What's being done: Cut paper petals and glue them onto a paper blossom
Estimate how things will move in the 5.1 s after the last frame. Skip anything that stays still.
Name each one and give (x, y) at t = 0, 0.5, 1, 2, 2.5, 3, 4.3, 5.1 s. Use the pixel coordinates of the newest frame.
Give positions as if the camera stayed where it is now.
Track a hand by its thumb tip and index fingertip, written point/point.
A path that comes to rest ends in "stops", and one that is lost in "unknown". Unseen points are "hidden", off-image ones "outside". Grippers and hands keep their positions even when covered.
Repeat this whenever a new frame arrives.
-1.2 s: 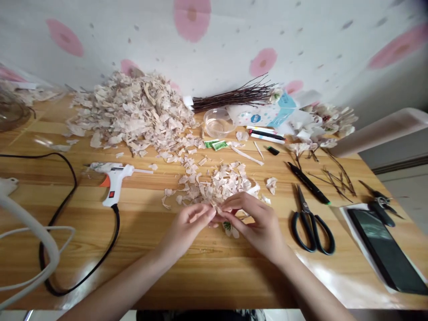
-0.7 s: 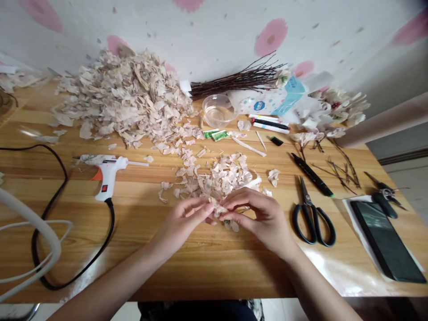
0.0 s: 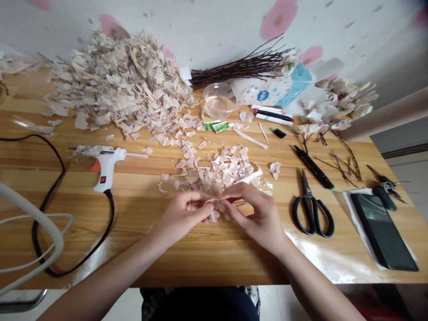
black-handled scissors: (310, 203) (310, 203) (310, 203) (310, 203) (309, 202) (353, 213) (224, 233) (226, 241)
pale paper petal: (214, 202) (211, 200) (211, 198) (213, 199) (208, 195) (203, 190) (194, 184) (191, 178)
left hand: (218, 207)/(219, 206) (212, 200)/(212, 207) (208, 197)/(209, 195) (210, 198)/(212, 200) (201, 195)/(196, 205) (195, 190)/(190, 203) (188, 182)/(180, 197) (191, 175)/(180, 179)
right hand: (224, 201)/(219, 200) (218, 205)/(211, 204) (219, 202)/(221, 204) (219, 195)/(224, 204) (306, 206)/(314, 202) (322, 220)/(306, 215) (234, 264)/(211, 243) (225, 283)/(210, 232)

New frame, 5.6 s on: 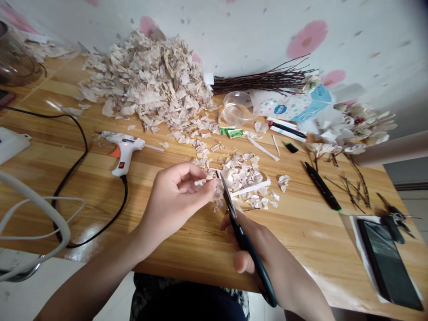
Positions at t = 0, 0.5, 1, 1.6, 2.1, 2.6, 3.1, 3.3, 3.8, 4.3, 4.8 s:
black-handled scissors: (239, 234) (243, 231) (245, 230) (241, 236) (242, 248) (249, 244) (269, 214) (271, 201) (262, 210) (239, 234) (242, 231)
pale paper petal: (213, 186) (214, 184) (210, 185) (204, 185) (201, 196) (197, 194) (219, 214) (231, 209) (223, 184) (214, 188) (219, 192)
left hand: (217, 185)/(207, 183) (217, 180)/(208, 180) (220, 184)/(208, 182) (219, 191)/(209, 187) (211, 210)/(213, 176) (210, 209)/(214, 182) (229, 229)/(239, 198) (234, 213)/(235, 194) (222, 184)/(214, 196) (210, 187)/(209, 197) (214, 192)/(210, 203)
right hand: (235, 263)/(223, 232) (239, 254)/(234, 243) (225, 240)/(243, 246) (233, 249)/(230, 242) (222, 269)/(234, 257) (232, 257)/(245, 263) (227, 218)/(243, 223) (234, 204)/(249, 212) (262, 245)/(243, 216) (216, 234)/(236, 230) (221, 248)/(234, 233)

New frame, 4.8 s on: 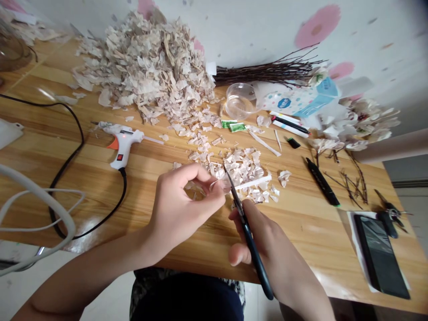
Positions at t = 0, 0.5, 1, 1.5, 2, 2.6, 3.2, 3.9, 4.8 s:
black-handled scissors: (245, 225) (254, 227) (251, 230) (249, 231) (254, 237) (251, 241) (251, 241) (249, 241) (259, 201)
pale paper petal: (222, 185) (221, 179) (216, 177) (218, 183) (213, 187) (216, 193) (214, 196) (214, 208) (230, 199)
left hand: (216, 186)/(212, 196) (224, 183)/(219, 184) (220, 181)/(221, 182) (227, 186)/(223, 189) (221, 191)/(219, 201) (225, 201)/(226, 208) (220, 202)/(217, 215) (221, 216)/(214, 226) (221, 195)/(228, 199)
right hand: (223, 241)/(234, 227) (231, 238)/(245, 235) (234, 244)/(241, 234) (228, 232)/(236, 228) (232, 248)/(251, 250) (225, 260)/(241, 247) (240, 253)/(244, 251) (231, 252)/(243, 253) (233, 204)/(234, 203)

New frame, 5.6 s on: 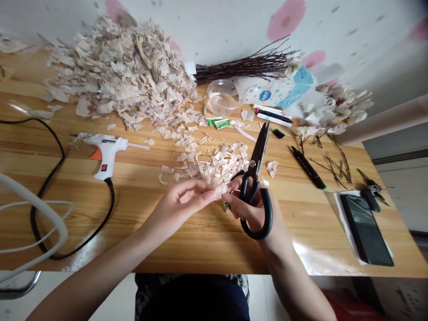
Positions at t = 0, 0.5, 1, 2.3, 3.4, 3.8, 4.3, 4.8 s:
black-handled scissors: (253, 180) (246, 182) (215, 218) hidden (216, 220) (217, 222) (216, 224) (219, 225)
pale paper petal: (220, 190) (215, 189) (195, 173) (189, 174) (195, 178) (192, 180) (187, 176) (191, 184)
left hand: (214, 191)/(214, 197) (214, 195)/(207, 191) (196, 179)/(187, 178) (191, 175)/(191, 183) (200, 184)/(190, 178) (195, 182)/(192, 186) (193, 178)/(189, 185) (200, 189)/(192, 186)
right hand: (220, 196)/(232, 190) (222, 194)/(226, 191) (217, 255)/(195, 216) unknown

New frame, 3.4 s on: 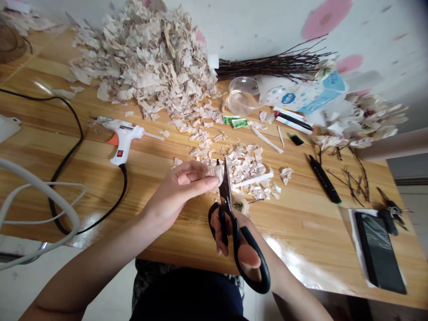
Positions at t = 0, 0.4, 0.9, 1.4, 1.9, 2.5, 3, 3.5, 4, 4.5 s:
black-handled scissors: (230, 218) (231, 221) (231, 223) (234, 224) (234, 223) (233, 226) (235, 226) (234, 228) (234, 229) (237, 239)
pale paper petal: (215, 174) (212, 175) (208, 170) (210, 179) (206, 175) (208, 173) (209, 179) (207, 180) (205, 183) (205, 193)
left hand: (220, 180)/(209, 173) (216, 178)/(211, 181) (214, 173)/(208, 180) (220, 185)/(211, 182) (211, 173)/(206, 179) (214, 177)/(201, 169) (216, 183)/(209, 177) (211, 185)/(209, 178) (208, 181)/(206, 180) (209, 196)/(206, 197)
right hand: (259, 264)/(216, 232) (252, 260)/(225, 237) (261, 273)/(219, 235) (258, 272)/(225, 240) (251, 262)/(237, 243) (261, 271)/(220, 239) (260, 276)/(226, 243) (258, 268)/(235, 247) (266, 283)/(235, 250) (279, 299)/(236, 254)

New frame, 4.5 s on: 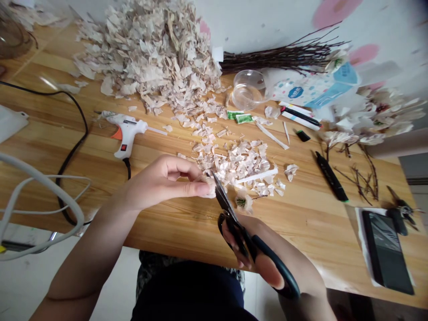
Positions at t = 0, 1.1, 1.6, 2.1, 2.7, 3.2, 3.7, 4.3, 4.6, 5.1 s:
black-handled scissors: (239, 232) hidden hidden (242, 229) (244, 229) (260, 208) (276, 187) (280, 183) stops
pale paper petal: (208, 186) (209, 183) (207, 184) (205, 184) (203, 179) (208, 184) (234, 205) (239, 200) (235, 204) (235, 196)
left hand: (211, 189)/(209, 190) (212, 186)/(213, 186) (211, 186)/(210, 191) (209, 188)/(208, 193) (208, 185)/(209, 182) (213, 192)/(212, 190) (237, 203)/(227, 205) (238, 208)/(223, 202) (236, 203)/(229, 203) (237, 197)/(229, 198)

